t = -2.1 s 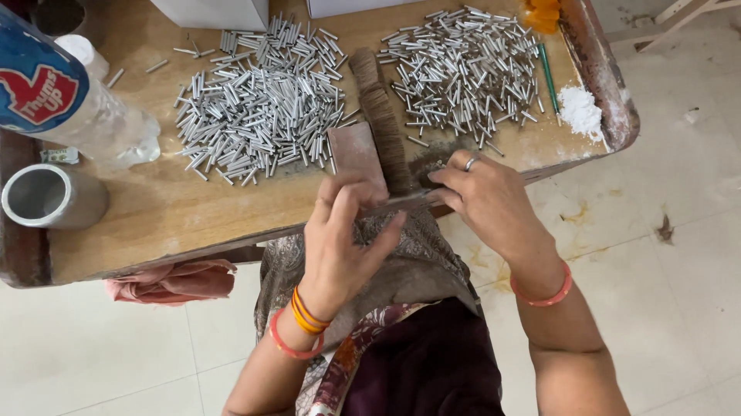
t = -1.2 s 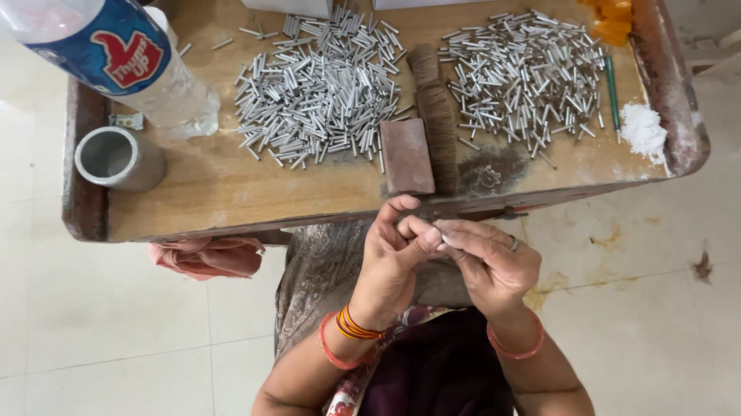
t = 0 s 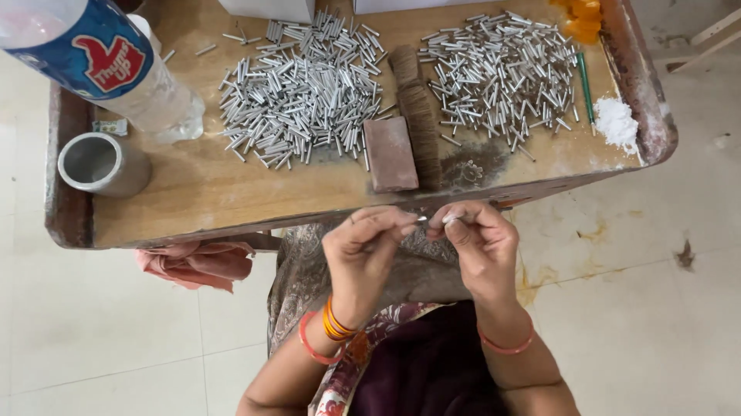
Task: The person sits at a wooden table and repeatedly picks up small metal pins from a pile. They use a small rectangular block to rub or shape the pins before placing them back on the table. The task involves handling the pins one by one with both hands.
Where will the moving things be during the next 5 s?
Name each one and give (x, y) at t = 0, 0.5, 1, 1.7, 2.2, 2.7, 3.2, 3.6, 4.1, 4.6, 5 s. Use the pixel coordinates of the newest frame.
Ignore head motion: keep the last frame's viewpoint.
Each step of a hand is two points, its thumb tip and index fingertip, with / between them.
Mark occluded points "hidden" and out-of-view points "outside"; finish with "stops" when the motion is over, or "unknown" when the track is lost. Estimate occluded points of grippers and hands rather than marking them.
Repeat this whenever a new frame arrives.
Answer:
small silver metal pin: (420, 218) (423, 225) (415, 226) (406, 231) (412, 232) hidden hidden hidden hidden hidden hidden
small tuft of brown bristles: hidden hidden hidden hidden hidden hidden hidden hidden hidden (457, 212) (424, 227)
left hand: (405, 228)/(406, 219) (415, 230)/(377, 196) (402, 223)/(367, 211) (398, 233)/(357, 207) (407, 231)/(372, 208) (425, 180)/(408, 133) (425, 169)/(429, 145) (431, 171)/(427, 158) (437, 196)/(423, 157) (438, 216)/(415, 176) (416, 224)/(405, 194)
right hand: (452, 221)/(450, 217) (441, 222)/(442, 217) (426, 237)/(431, 206) (413, 239)/(415, 227) (424, 232)/(418, 217) (484, 156)/(465, 112) (440, 172)/(438, 158) (443, 167)/(447, 158) (465, 191)/(474, 167) (447, 222)/(453, 220) (429, 229)/(432, 223)

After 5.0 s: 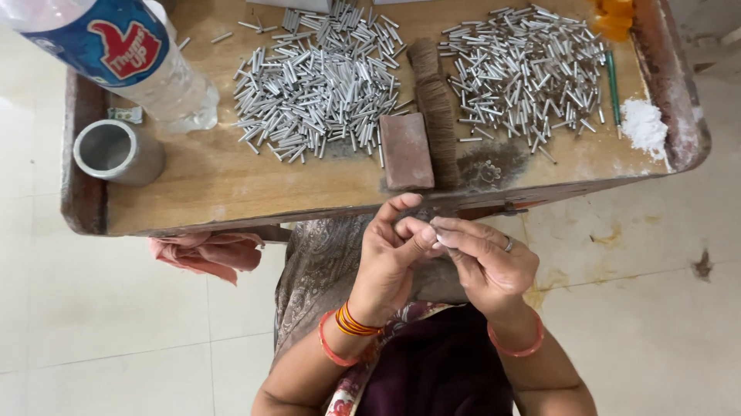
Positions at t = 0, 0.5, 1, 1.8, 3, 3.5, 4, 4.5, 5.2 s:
small silver metal pin: hidden hidden (427, 220) (446, 274) (427, 292) (428, 256) hidden hidden hidden
small tuft of brown bristles: (438, 233) (491, 180) (477, 223) (475, 274) hidden hidden hidden hidden hidden
left hand: (430, 230)/(419, 199) (341, 150)/(333, 150) (414, 228)/(413, 218) (434, 276)/(388, 248) (420, 287)/(367, 256) (419, 247)/(387, 223) (453, 184)/(447, 124) (447, 177)/(453, 150) (452, 179)/(446, 144)
right hand: (443, 235)/(447, 230) (483, 178)/(486, 176) (463, 227)/(465, 223) (458, 269)/(463, 266) (440, 297)/(441, 291) (459, 247)/(452, 238) (520, 155)/(520, 103) (463, 177)/(462, 160) (493, 183)/(501, 171)

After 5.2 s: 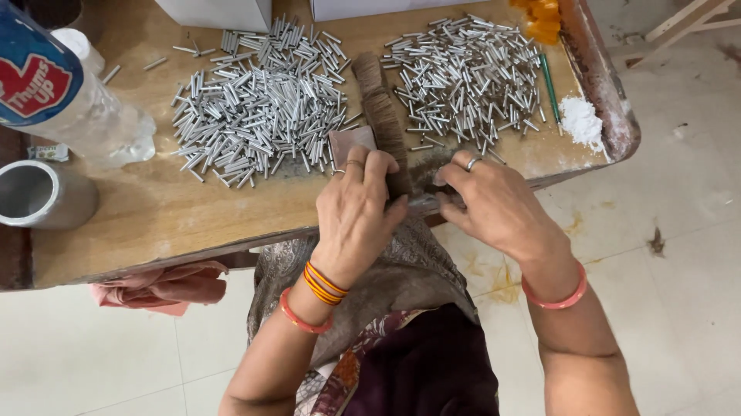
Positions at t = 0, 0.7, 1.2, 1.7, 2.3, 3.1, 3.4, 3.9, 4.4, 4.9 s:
small silver metal pin: hidden hidden hidden hidden (403, 238) (382, 240) (383, 246) (380, 251) hidden hidden
left hand: (402, 200)/(390, 167) (421, 236)/(393, 192) (382, 247)/(363, 219) (291, 183)/(288, 179) (396, 245)/(356, 211) (374, 240)/(331, 226) (378, 247)/(327, 226) (374, 251)/(326, 235) (367, 248)/(332, 223) (397, 199)/(384, 158)
right hand: (445, 199)/(451, 187) (428, 244)/(429, 241) (417, 231)/(420, 230) (446, 190)/(449, 188) (418, 234)/(419, 229) (390, 251)/(393, 236) (396, 251)/(398, 240) (390, 258)/(390, 248) (381, 253)/(379, 232) (453, 180)/(441, 134)

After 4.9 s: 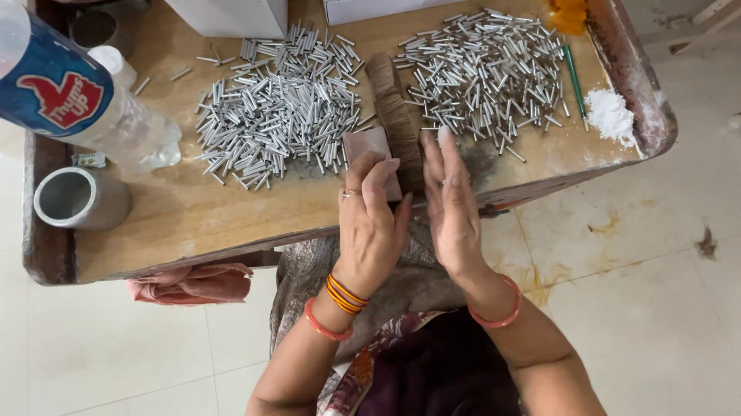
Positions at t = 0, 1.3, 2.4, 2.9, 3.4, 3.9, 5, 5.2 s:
left hand: (407, 197)/(390, 156) (413, 201)/(402, 150) (397, 242)/(381, 207) (326, 165)/(322, 164) (319, 183)/(315, 178) (306, 189)/(304, 186) (383, 230)/(344, 221) (382, 232)/(339, 221)
right hand: (462, 176)/(451, 131) (456, 192)/(458, 177) (411, 251)/(413, 242) (456, 181)/(458, 179) (451, 182)/(455, 179) (446, 186)/(449, 182) (410, 241)/(412, 201) (398, 238)/(401, 226)

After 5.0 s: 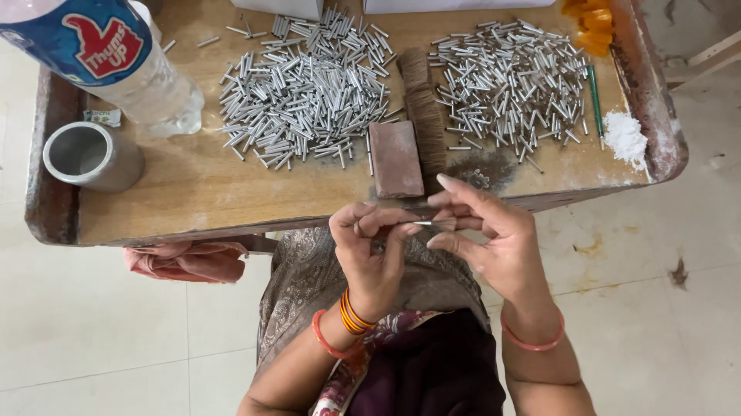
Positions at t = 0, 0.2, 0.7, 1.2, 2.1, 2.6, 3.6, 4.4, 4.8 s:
small tuft of brown bristles: hidden hidden hidden hidden hidden hidden (466, 197) (435, 234) (484, 180)
left hand: (405, 223)/(370, 209) (404, 225)/(366, 208) (404, 233)/(361, 207) (403, 232)/(362, 203) (424, 183)/(420, 152) (437, 163)/(441, 139) (419, 220)/(413, 207) (425, 231)/(412, 198) (352, 153)/(344, 153)
right hand: (435, 236)/(442, 196) (422, 232)/(429, 220) (421, 244)/(426, 227) (420, 237)/(423, 212) (478, 161)/(481, 126) (448, 169)/(451, 156) (473, 211)/(478, 201) (445, 233)/(444, 228) (477, 177)/(478, 176)

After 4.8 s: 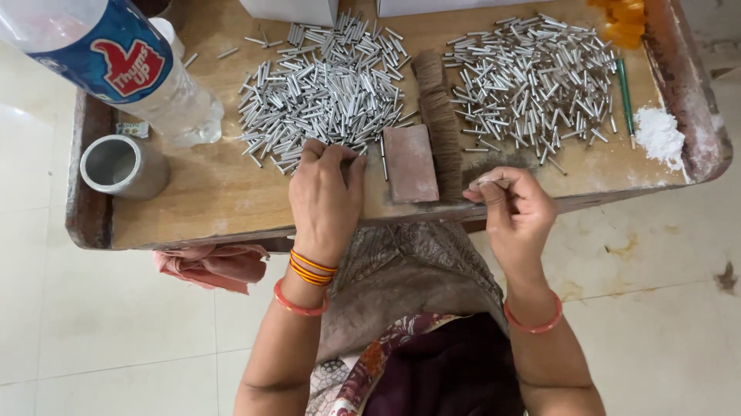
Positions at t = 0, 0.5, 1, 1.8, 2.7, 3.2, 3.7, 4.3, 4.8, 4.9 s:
small silver metal pin: hidden (445, 227) (441, 229) (427, 233) (428, 234) hidden hidden hidden hidden hidden
small tuft of brown bristles: (493, 183) (473, 222) hidden hidden hidden hidden hidden hidden hidden hidden
small tuft of brown bristles: hidden hidden hidden hidden hidden hidden hidden hidden (470, 203) (466, 218)
left hand: (360, 159)/(352, 159) (437, 234)/(437, 219) (431, 232)/(386, 198) (418, 234)/(370, 202) (423, 235)/(387, 207) (449, 198)/(425, 143) (448, 181)/(452, 151) (453, 182)/(449, 156) (424, 222)/(420, 210) (446, 237)/(435, 195)
right hand: (486, 180)/(487, 179) (466, 225)/(466, 222) (456, 225)/(461, 222) (439, 239)/(441, 226) (447, 232)/(442, 217) (510, 161)/(495, 107) (464, 174)/(461, 159) (496, 186)/(503, 174) (479, 213)/(484, 204) (473, 228)/(477, 217)

